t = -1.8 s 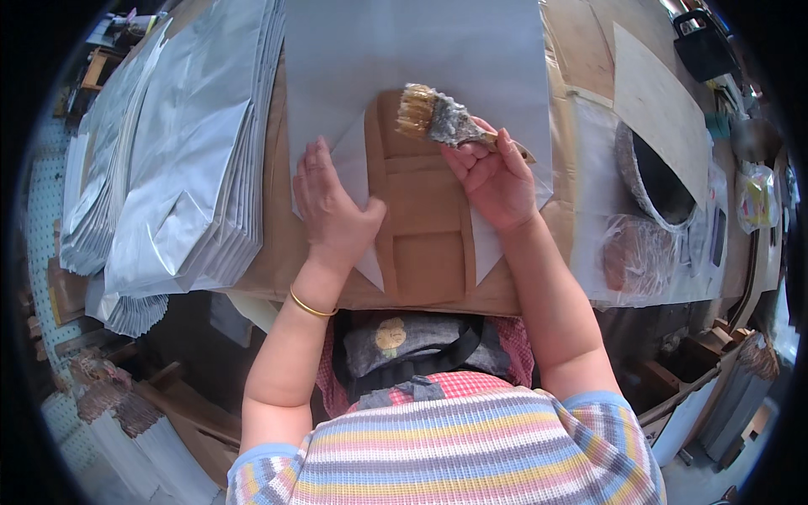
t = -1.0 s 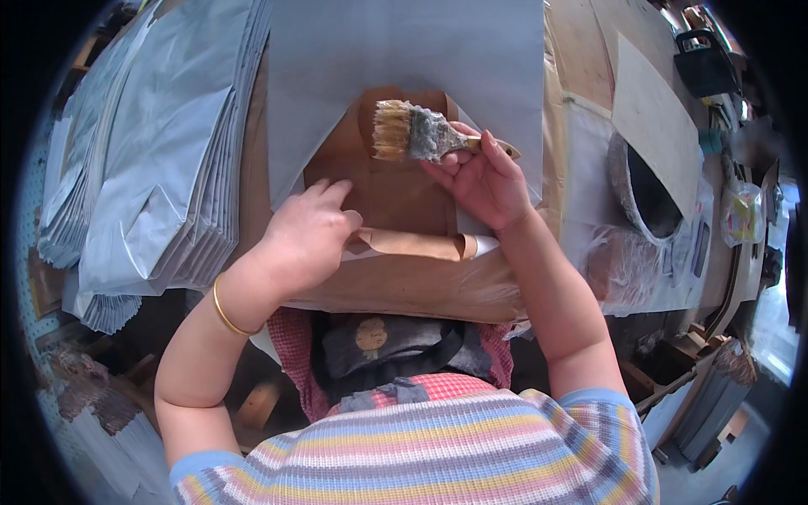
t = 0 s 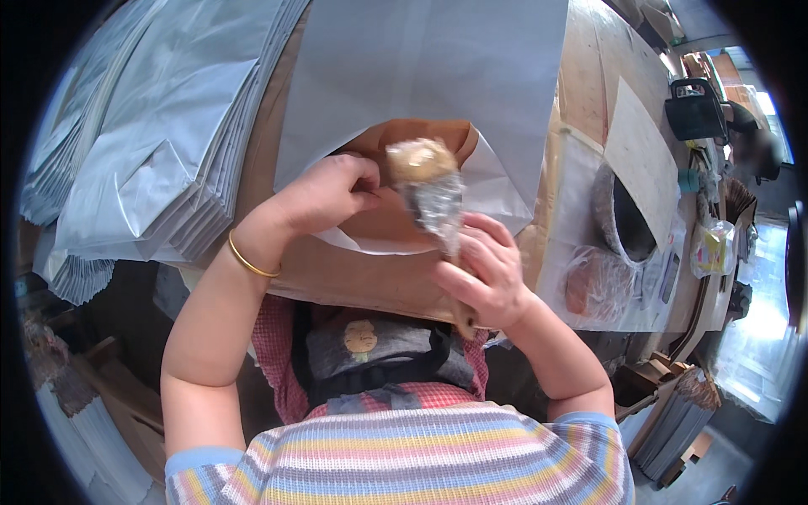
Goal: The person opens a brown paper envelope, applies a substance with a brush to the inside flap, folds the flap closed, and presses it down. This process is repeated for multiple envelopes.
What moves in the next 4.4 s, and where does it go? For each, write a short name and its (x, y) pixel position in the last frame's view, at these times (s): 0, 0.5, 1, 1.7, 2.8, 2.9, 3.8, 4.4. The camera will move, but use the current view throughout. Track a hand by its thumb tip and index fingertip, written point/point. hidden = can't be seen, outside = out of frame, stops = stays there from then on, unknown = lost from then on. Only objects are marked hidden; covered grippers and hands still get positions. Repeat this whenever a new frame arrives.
glue brush with wooden handle: (441, 221) (449, 263) (475, 266) (486, 238) (512, 135) (467, 129) (452, 273) (425, 322)
white paper bag with brown lining: (423, 101) (425, 111) (425, 111) (422, 119) (428, 107) (421, 110) (426, 103) (420, 102)
left hand: (373, 201)/(374, 195) (370, 186)/(366, 184) (373, 189)/(371, 182) (368, 184)/(362, 182) (367, 172)/(370, 171) (372, 172)/(373, 169) (359, 196)/(365, 149) (356, 181)/(363, 149)
right hand: (440, 285)/(434, 270) (451, 302)/(449, 276) (491, 307)/(479, 300) (476, 246)/(478, 226) (546, 167)/(530, 145) (514, 164)/(493, 141) (468, 267)/(461, 253) (422, 331)/(413, 311)

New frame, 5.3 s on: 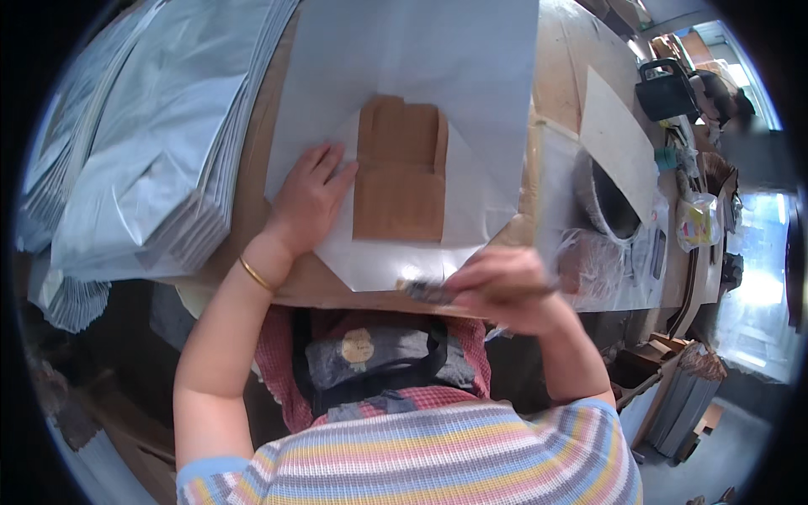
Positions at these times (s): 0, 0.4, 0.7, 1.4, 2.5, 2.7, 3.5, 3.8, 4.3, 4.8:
glue brush with wooden handle: (457, 290) (471, 126) (372, 140) (611, 230) (604, 249) stops
white paper bag with brown lining: (404, 101) (402, 98) (404, 94) (393, 98) (397, 117) (397, 117) (395, 112) (397, 113) (397, 99) (389, 92)
left hand: (339, 186)/(351, 164) (336, 192)/(351, 167) (341, 195)/(338, 172) (329, 190)/(326, 175) (320, 243)/(348, 218) (321, 258)/(349, 233) (344, 201)/(325, 206) (349, 185)/(325, 187) (364, 253)/(356, 184) (372, 239)/(383, 195)
right hand: (459, 295)/(454, 281) (466, 124)/(469, 128) (373, 134)/(379, 134) (589, 259)/(598, 231) (473, 251)/(441, 221) (485, 264)/(465, 234) (447, 209)/(464, 212) (442, 196)/(467, 201) (410, 250)/(437, 194) (472, 228)/(483, 184)

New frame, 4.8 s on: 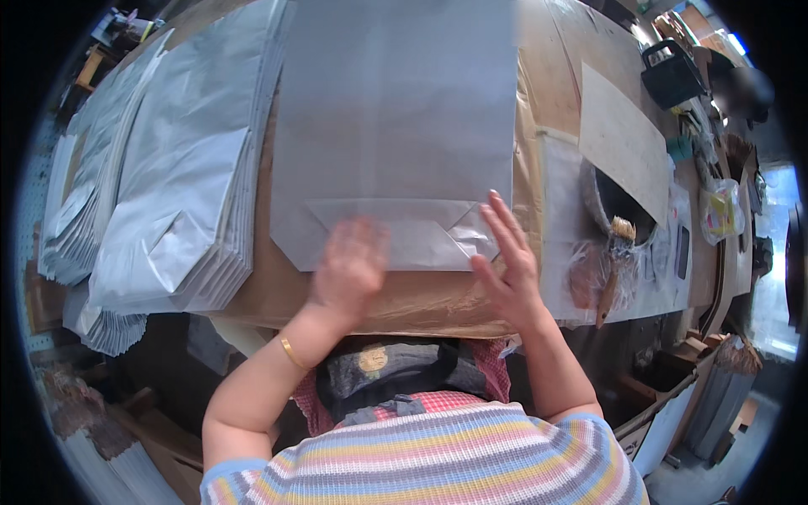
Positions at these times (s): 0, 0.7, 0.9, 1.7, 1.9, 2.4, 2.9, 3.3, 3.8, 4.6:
white paper bag with brown lining: (394, 124) (176, 97) (186, 143) stops
white paper bag with brown lining: hidden outside outside outside outside outside (416, 116) (430, 127) (420, 127) (416, 144)
left hand: (385, 269)/(391, 227) (122, 236)/(122, 202) (140, 265)/(145, 236) (316, 286)/(305, 257) (315, 288)/(305, 260) (316, 286)/(304, 257) (298, 259)/(276, 225) (302, 229)/(285, 204) (338, 203)/(334, 192) (362, 277)/(339, 204)
right hand: (473, 255)/(481, 211) (420, 293)/(413, 287) (406, 296)/(399, 289) (460, 29)/(456, 18) (461, 36)/(449, 14) (459, 15)/(451, 12) (483, 308)/(478, 270) (511, 227)/(533, 201) (489, 207)/(492, 192) (456, 270)/(481, 201)

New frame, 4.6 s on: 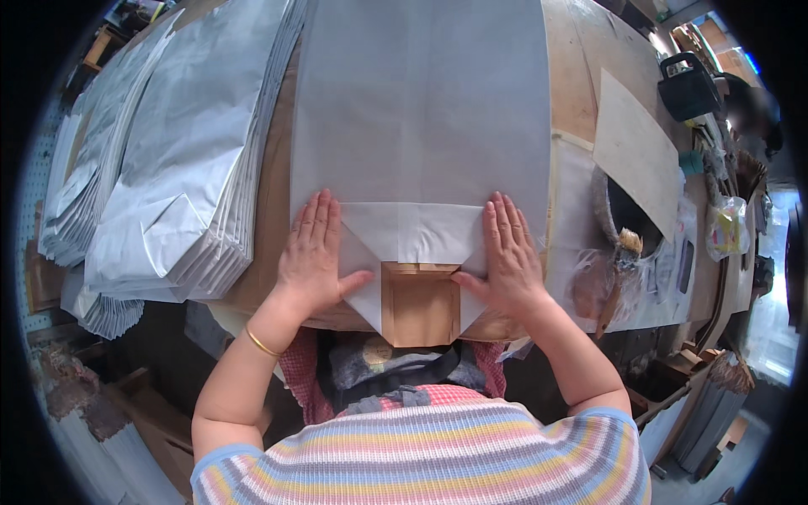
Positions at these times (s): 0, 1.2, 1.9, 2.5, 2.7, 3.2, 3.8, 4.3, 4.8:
white paper bag with brown lining: (420, 139) (442, 173) (405, 180) (404, 176) (411, 161) (403, 162) (405, 166) (418, 168) (411, 167)
left hand: (362, 270)/(339, 196) (346, 189)/(364, 165) (371, 161)/(384, 159) (372, 175)/(394, 161) (405, 183)/(413, 167) (418, 169)/(409, 171) (408, 152)/(395, 148) (333, 255)/(331, 221) (348, 247)/(368, 218)
right hand: (457, 267)/(485, 197) (408, 218)/(409, 204) (459, 195)/(481, 166) (501, 182)/(490, 161) (494, 181)/(481, 172) (445, 219)/(450, 215) (462, 273)/(450, 236) (495, 255)/(477, 208) (487, 301)/(470, 269)

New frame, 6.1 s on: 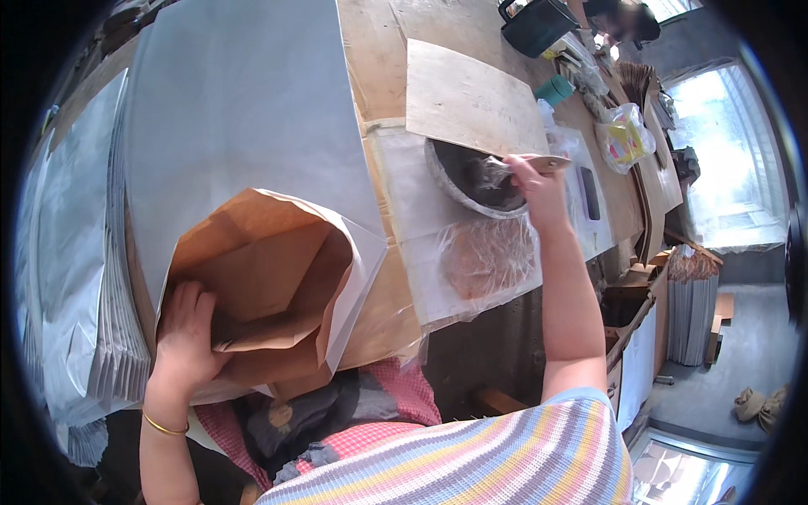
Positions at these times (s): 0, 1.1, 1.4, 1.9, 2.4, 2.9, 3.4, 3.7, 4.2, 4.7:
glue brush with wooden handle: (511, 168) (242, 299) (270, 296) (324, 281) (299, 179) (276, 202) (269, 207) (266, 211) (263, 220) (252, 321)
white paper bag with brown lining: (252, 183) (228, 206) (230, 201) (241, 200) (231, 194) (233, 203) (233, 198) (236, 203) (230, 196) (232, 189)
left hand: (223, 347)/(210, 302) (226, 342)/(217, 333) (222, 295)/(219, 296) (216, 274)/(218, 269) (231, 284)/(235, 278) (223, 280)/(185, 252) (215, 297)/(175, 259) (241, 361)/(244, 350) (226, 316)/(225, 314) (227, 281)/(230, 276)
right hand: (507, 162)/(508, 162) (275, 293)/(255, 283) (293, 271)/(291, 272) (321, 266)/(327, 269) (356, 189)/(328, 175) (335, 196)/(297, 190) (327, 197)/(289, 192) (321, 196)/(284, 193) (320, 197)/(281, 198) (298, 349)/(282, 344)

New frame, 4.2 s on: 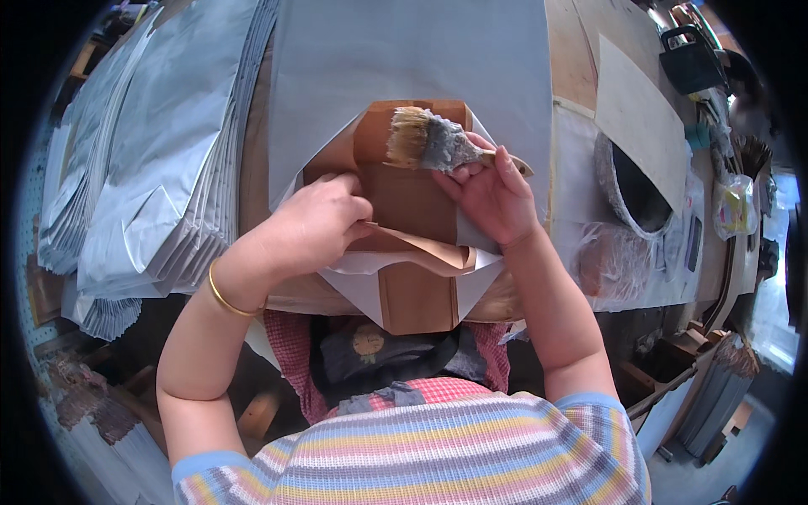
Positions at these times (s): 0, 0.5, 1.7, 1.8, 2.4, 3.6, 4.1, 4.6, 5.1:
glue brush with wooden handle: (447, 144) (422, 240) (497, 150) (519, 128) (457, 149) (388, 287) (458, 339) (533, 181) (444, 111)
left hand: (356, 227)/(354, 224) (366, 192)/(370, 187) (366, 180)/(366, 176) (365, 180)/(367, 175) (357, 195)/(334, 147) (355, 192)/(362, 163) (355, 188)/(363, 162) (350, 194)/(361, 167) (351, 198)/(346, 169)
right hand: (505, 146)/(466, 131) (434, 286)/(425, 277) (546, 177)/(522, 162) (578, 165)/(544, 141) (509, 155)/(478, 142) (391, 300)/(373, 284) (462, 347)/(453, 335) (535, 184)/(533, 172) (434, 117)/(434, 101)

